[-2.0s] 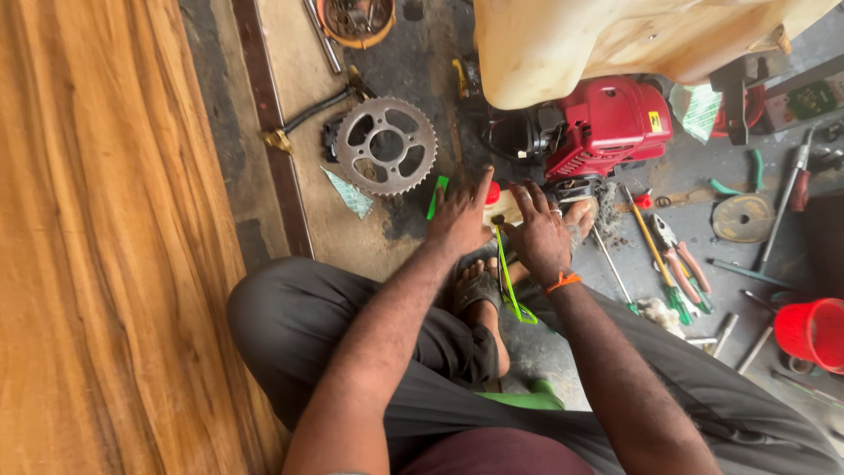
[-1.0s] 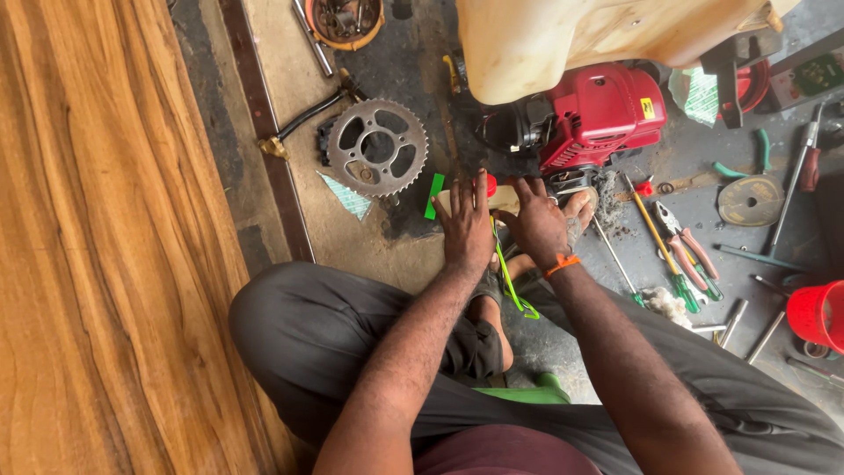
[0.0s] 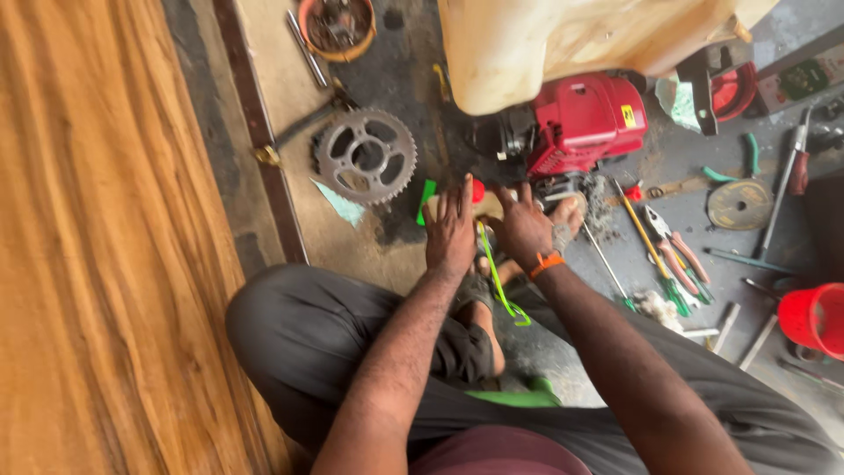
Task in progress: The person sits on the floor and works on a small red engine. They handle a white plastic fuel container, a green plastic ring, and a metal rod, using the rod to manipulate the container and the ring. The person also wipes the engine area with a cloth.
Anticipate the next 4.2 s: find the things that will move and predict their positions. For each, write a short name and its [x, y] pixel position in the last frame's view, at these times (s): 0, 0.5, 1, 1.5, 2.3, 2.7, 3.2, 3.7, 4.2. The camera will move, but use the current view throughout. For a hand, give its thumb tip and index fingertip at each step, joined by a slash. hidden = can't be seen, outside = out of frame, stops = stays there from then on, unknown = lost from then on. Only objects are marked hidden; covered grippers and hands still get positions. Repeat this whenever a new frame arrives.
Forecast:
left hand: [481, 220]/[465, 176] [484, 221]/[458, 187] [487, 219]/[460, 195] [485, 218]/[456, 196] [485, 217]/[457, 196] [489, 215]/[458, 194] [488, 214]/[458, 192] [492, 216]/[461, 192] [488, 210]/[458, 184]
right hand: [484, 225]/[495, 186] [500, 224]/[517, 210] [498, 220]/[491, 219] [498, 219]/[480, 220] [498, 218]/[486, 216] [494, 218]/[519, 216] [492, 216]/[503, 170] [493, 211]/[496, 172] [492, 208]/[499, 173]

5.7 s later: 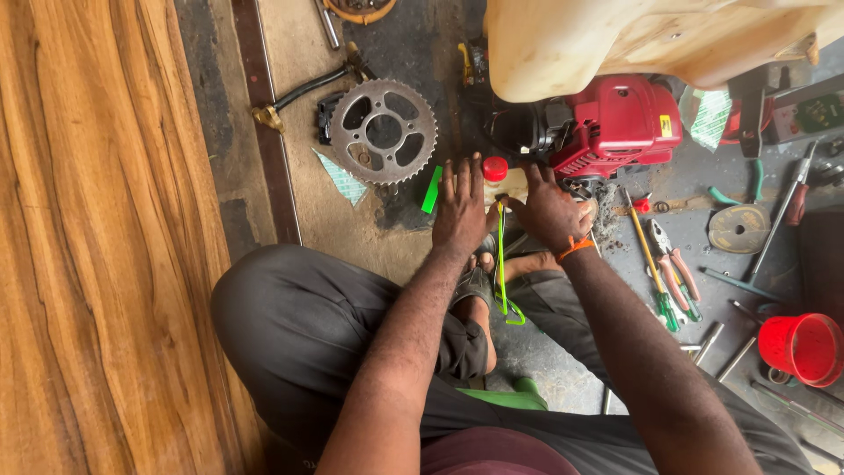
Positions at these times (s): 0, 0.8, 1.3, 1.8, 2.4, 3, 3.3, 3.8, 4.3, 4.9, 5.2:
white plastic fuel tank with red cap: [502, 187] [509, 177] [542, 231] [625, 440] [668, 421] [602, 343] [592, 342] [579, 338] stops
green looped fuel hose: [502, 281] [505, 278] [532, 323] outside outside [585, 424] [573, 418] [560, 398] [572, 405] [561, 403] [564, 405]
left hand: [501, 201]/[473, 152] [498, 203]/[477, 170] [532, 265]/[505, 211] outside/[574, 370] [649, 466]/[630, 372] [582, 381]/[575, 306] [567, 376]/[567, 302] [550, 369]/[556, 304] [557, 374]/[554, 304] [554, 359]/[546, 299] [553, 356]/[546, 311]
right hand: [502, 199]/[524, 159] [505, 202]/[512, 205] [552, 259]/[551, 251] [635, 459]/[629, 428] [661, 445]/[681, 432] [618, 385]/[632, 371] [596, 370]/[615, 371] [579, 371]/[588, 363] [574, 374]/[605, 322] stops

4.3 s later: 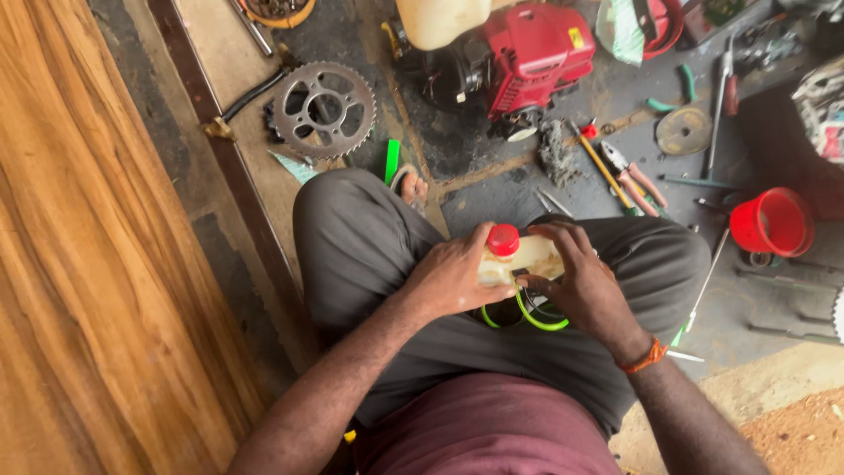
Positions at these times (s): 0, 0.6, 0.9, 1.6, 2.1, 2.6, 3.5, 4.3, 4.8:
left hand: [509, 292]/[491, 229] [509, 283]/[488, 230] [507, 280]/[487, 239] [505, 279]/[490, 230] [505, 276]/[487, 235] [501, 278]/[484, 213] [501, 273]/[484, 227] [503, 271]/[484, 222] [503, 273]/[491, 215]

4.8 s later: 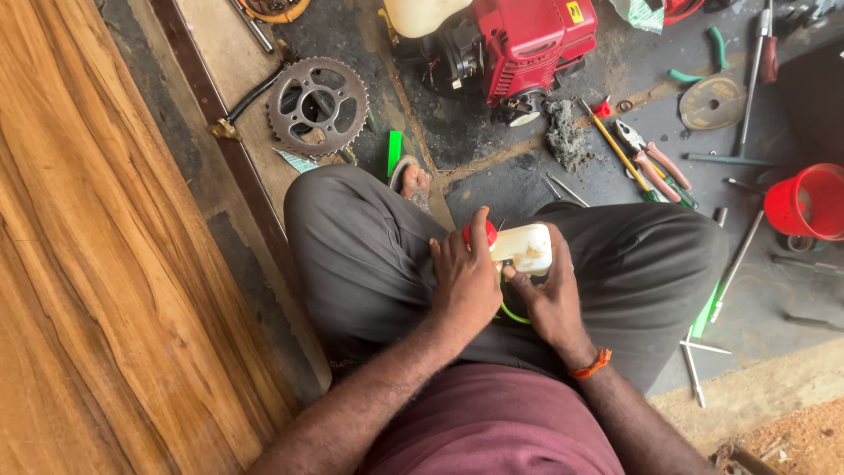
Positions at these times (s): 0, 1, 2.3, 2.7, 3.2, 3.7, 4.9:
white plastic fuel tank with red cap: [516, 249] [495, 259] [517, 268] [518, 273] [521, 276] [523, 276] [529, 277]
green looped fuel hose: [512, 313] [520, 321] [549, 290] [547, 300] stops
long green-handled screwdriver: [568, 190] [568, 190] [745, 180] [722, 281] [655, 354] [638, 339] [611, 320]
left hand: [496, 269]/[481, 211] [498, 275]/[490, 247] [524, 279]/[503, 254] [521, 286]/[500, 257] [522, 287]/[500, 255] [522, 296]/[504, 247] [524, 293]/[510, 258]
right hand: [505, 271]/[539, 225] [557, 242]/[545, 217] [809, 169]/[809, 153] [723, 326]/[726, 312] [723, 426]/[718, 391] [690, 397]/[668, 341] [692, 380]/[641, 319]

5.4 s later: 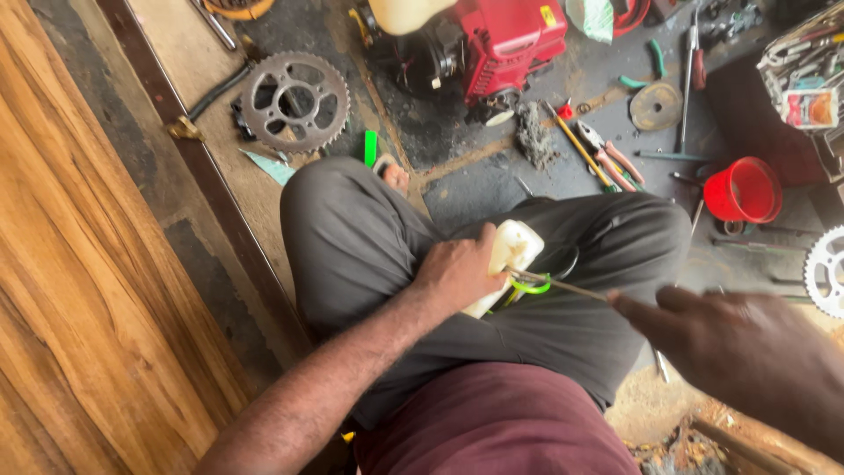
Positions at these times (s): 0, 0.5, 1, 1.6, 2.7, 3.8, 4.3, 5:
long green-handled screwdriver: [593, 294] [603, 317] [590, 319] [588, 292] [587, 318] [585, 286] [651, 271] [537, 241]
right hand: [671, 349]/[617, 294] [659, 374]/[633, 316] [670, 384]/[623, 322] [640, 327]/[613, 297] [659, 402]/[621, 327] [630, 310]/[611, 283] [649, 312]/[647, 292] [524, 278]/[524, 212]

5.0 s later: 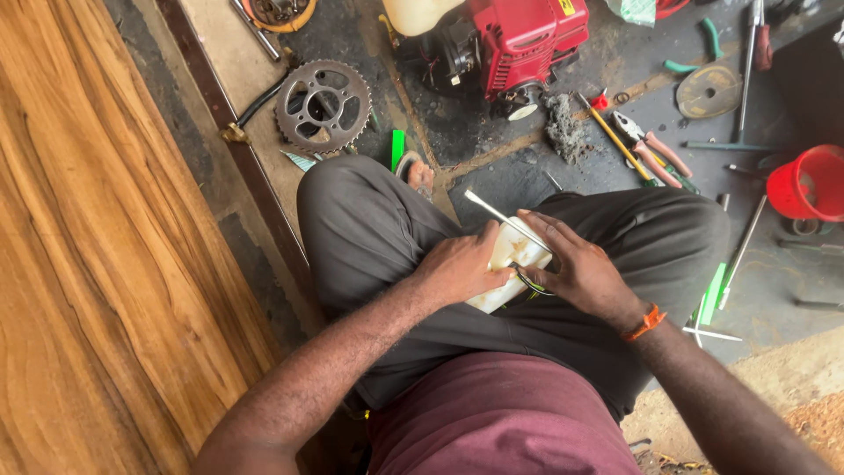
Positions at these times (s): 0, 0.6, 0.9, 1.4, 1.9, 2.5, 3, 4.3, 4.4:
long green-handled screwdriver: [534, 239] [532, 244] [531, 239] [528, 233] [530, 242] [540, 236] [608, 343] [599, 341] [599, 341]
right hand: [522, 275]/[520, 210] [515, 275]/[523, 218] [515, 278]/[519, 217] [509, 274]/[523, 219] [509, 276]/[520, 219] [532, 277]/[544, 222] [642, 392]/[629, 347] [623, 396]/[620, 354] [623, 394]/[620, 352]

